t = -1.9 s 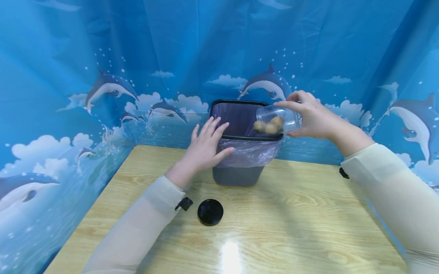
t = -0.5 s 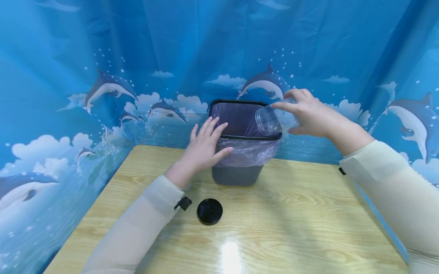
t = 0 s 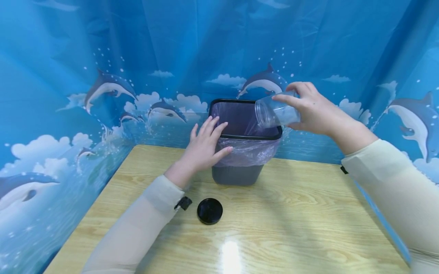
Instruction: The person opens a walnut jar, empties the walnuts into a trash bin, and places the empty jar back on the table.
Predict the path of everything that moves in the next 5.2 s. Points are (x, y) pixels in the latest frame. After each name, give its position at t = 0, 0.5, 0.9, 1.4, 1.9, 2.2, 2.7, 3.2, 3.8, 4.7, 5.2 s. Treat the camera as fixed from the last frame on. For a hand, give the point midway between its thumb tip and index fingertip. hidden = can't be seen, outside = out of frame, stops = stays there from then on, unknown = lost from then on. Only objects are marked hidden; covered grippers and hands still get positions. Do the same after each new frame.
clear plastic jar: (278, 110) (276, 119) (274, 110) (274, 119) (274, 119) (274, 110) (275, 119) (277, 120) (278, 118) (285, 118) (292, 119)
right hand: (280, 114) (281, 119) (279, 114) (279, 120) (279, 120) (279, 114) (280, 119) (281, 119) (282, 121) (289, 121) (295, 124)

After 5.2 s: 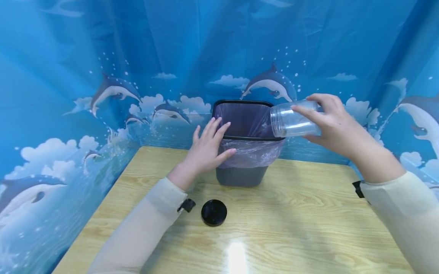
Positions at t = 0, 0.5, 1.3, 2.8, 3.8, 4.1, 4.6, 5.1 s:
clear plastic jar: (295, 119) (301, 125) (306, 142) (285, 182) (275, 200) stops
right hand: (299, 125) (303, 129) (311, 148) (292, 187) (281, 202) stops

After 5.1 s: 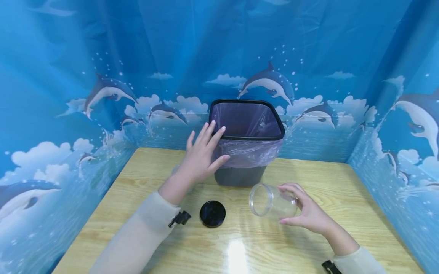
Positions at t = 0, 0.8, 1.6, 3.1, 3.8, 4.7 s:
left hand: (226, 142) (224, 155) (223, 183) (214, 210) (211, 213) (211, 215)

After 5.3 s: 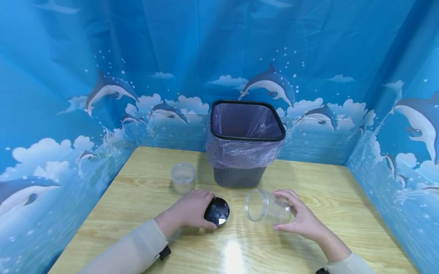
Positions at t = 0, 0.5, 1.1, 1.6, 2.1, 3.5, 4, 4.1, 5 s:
black jar lid: (217, 212) (222, 208) (228, 206) (229, 206) (232, 206) (242, 207) (244, 206) stops
left hand: (214, 211) (220, 207) (227, 206) (230, 205) (234, 205) (246, 207) (250, 207) (250, 207) (250, 212)
right hand: (275, 210) (272, 210) (271, 210) (270, 210) (268, 210) (266, 211) stops

